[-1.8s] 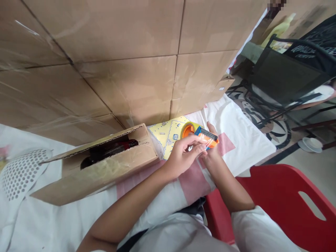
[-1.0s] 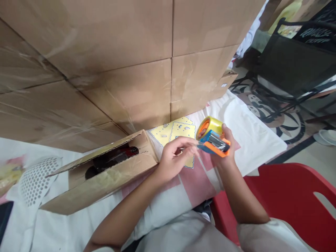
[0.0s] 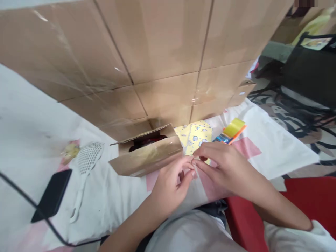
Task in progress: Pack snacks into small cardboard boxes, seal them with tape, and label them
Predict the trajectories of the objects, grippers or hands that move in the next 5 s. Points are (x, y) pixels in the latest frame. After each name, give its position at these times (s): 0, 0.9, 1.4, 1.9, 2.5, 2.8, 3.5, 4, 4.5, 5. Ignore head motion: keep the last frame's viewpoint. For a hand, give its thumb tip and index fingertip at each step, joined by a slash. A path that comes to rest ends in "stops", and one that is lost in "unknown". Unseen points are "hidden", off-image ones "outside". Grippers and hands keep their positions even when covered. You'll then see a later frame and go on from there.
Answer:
small cardboard box with dark contents: (147, 152) (147, 152) (146, 150) (144, 151) (139, 149) (141, 149) (144, 147) stops
strip of clear tape: (194, 162) (124, 142) (105, 143) (120, 153) (128, 154) stops
left hand: (190, 171)/(194, 159) (108, 168)/(97, 158) (116, 153)/(125, 145) (114, 168)/(124, 156) (112, 172)/(121, 157) (111, 168)/(121, 152) unknown
right hand: (193, 162)/(195, 163) (129, 140)/(140, 147) (104, 148)/(120, 146) (124, 148)/(131, 147) (135, 124)/(144, 124) (193, 126)/(199, 131) (193, 136)/(193, 137) (196, 137)/(195, 134) (194, 142)/(193, 140) (198, 137)/(198, 141)

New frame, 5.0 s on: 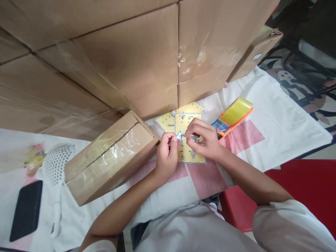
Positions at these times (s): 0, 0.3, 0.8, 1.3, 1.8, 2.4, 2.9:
small blue and white sticker: (179, 136) (177, 135) (178, 135) (181, 135) (154, 139) (148, 142) (146, 141)
left hand: (175, 136)/(177, 141) (174, 134)/(174, 142) (175, 136)/(175, 143) (180, 156)/(175, 137) (127, 168)/(110, 141) (126, 170)/(112, 143) (126, 168)/(112, 142)
right hand: (188, 134)/(188, 139) (188, 125)/(185, 128) (186, 142)/(186, 142) (181, 138)/(183, 136) (154, 137)/(155, 139) (147, 141)/(149, 142) (152, 147)/(148, 148)

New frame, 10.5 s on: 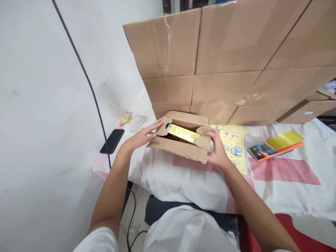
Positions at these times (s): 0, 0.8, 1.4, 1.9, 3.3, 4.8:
orange and blue tape dispenser with yellow roll: (276, 146) (276, 146) (276, 146) hidden (251, 127) (257, 127)
small cardboard box with notched flaps: (182, 137) (185, 139) (184, 138) (182, 128) (176, 127) (176, 127)
left hand: (160, 135)/(164, 122) (172, 139)/(179, 128) (187, 148)/(186, 133) (191, 140)/(189, 125) (247, 138)/(242, 143) (253, 143)/(253, 147)
right hand: (197, 152)/(204, 133) (201, 151)/(206, 127) (200, 149)/(200, 127) unknown

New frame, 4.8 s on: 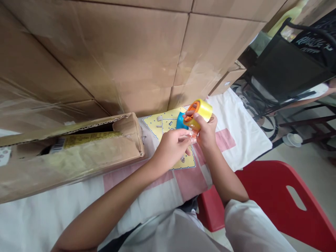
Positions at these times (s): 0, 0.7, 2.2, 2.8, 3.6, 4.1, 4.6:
orange and blue tape dispenser with yellow roll: (195, 119) (202, 115) (212, 114) (206, 123) (211, 114) (214, 108) (210, 116)
strip of clear tape: hidden hidden (193, 133) (191, 141) (185, 136) (188, 139) (185, 145)
left hand: (195, 138)/(195, 140) (192, 141)/(195, 141) (189, 144)/(190, 142) (192, 147)/(194, 146) (190, 134)/(189, 142) (187, 135)/(187, 136) (188, 145)/(169, 115)
right hand: (193, 112)/(192, 110) (205, 108)/(205, 102) (219, 114)/(200, 111) (234, 103)/(207, 107) unknown

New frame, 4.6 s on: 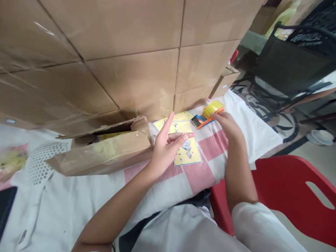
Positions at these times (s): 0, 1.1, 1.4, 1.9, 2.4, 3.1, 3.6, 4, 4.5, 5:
small cardboard box with notched flaps: (105, 148) (105, 148) (114, 151) (115, 153) (114, 153) (115, 153) (117, 152) (116, 152) (113, 150) (113, 150)
strip of clear tape: (187, 137) (96, 159) (32, 159) (78, 153) (80, 147) (78, 149) (85, 148) (88, 149) stops
left hand: (188, 135)/(173, 115) (34, 177)/(4, 161) (70, 143)/(81, 144) (79, 161)/(83, 146) (78, 160)/(76, 152) (67, 164)/(85, 165) (83, 175)/(93, 170) (100, 177)/(95, 174) (95, 172)/(94, 166) (147, 188)/(144, 186)
right hand: (208, 114)/(208, 115) (96, 146)/(111, 156) (30, 154)/(70, 156) (74, 147)/(92, 150) (90, 145)/(98, 147) (91, 148)/(97, 146) (89, 149)/(97, 136) (107, 116)/(113, 119) (192, 140)/(191, 140) (187, 146)/(185, 146)

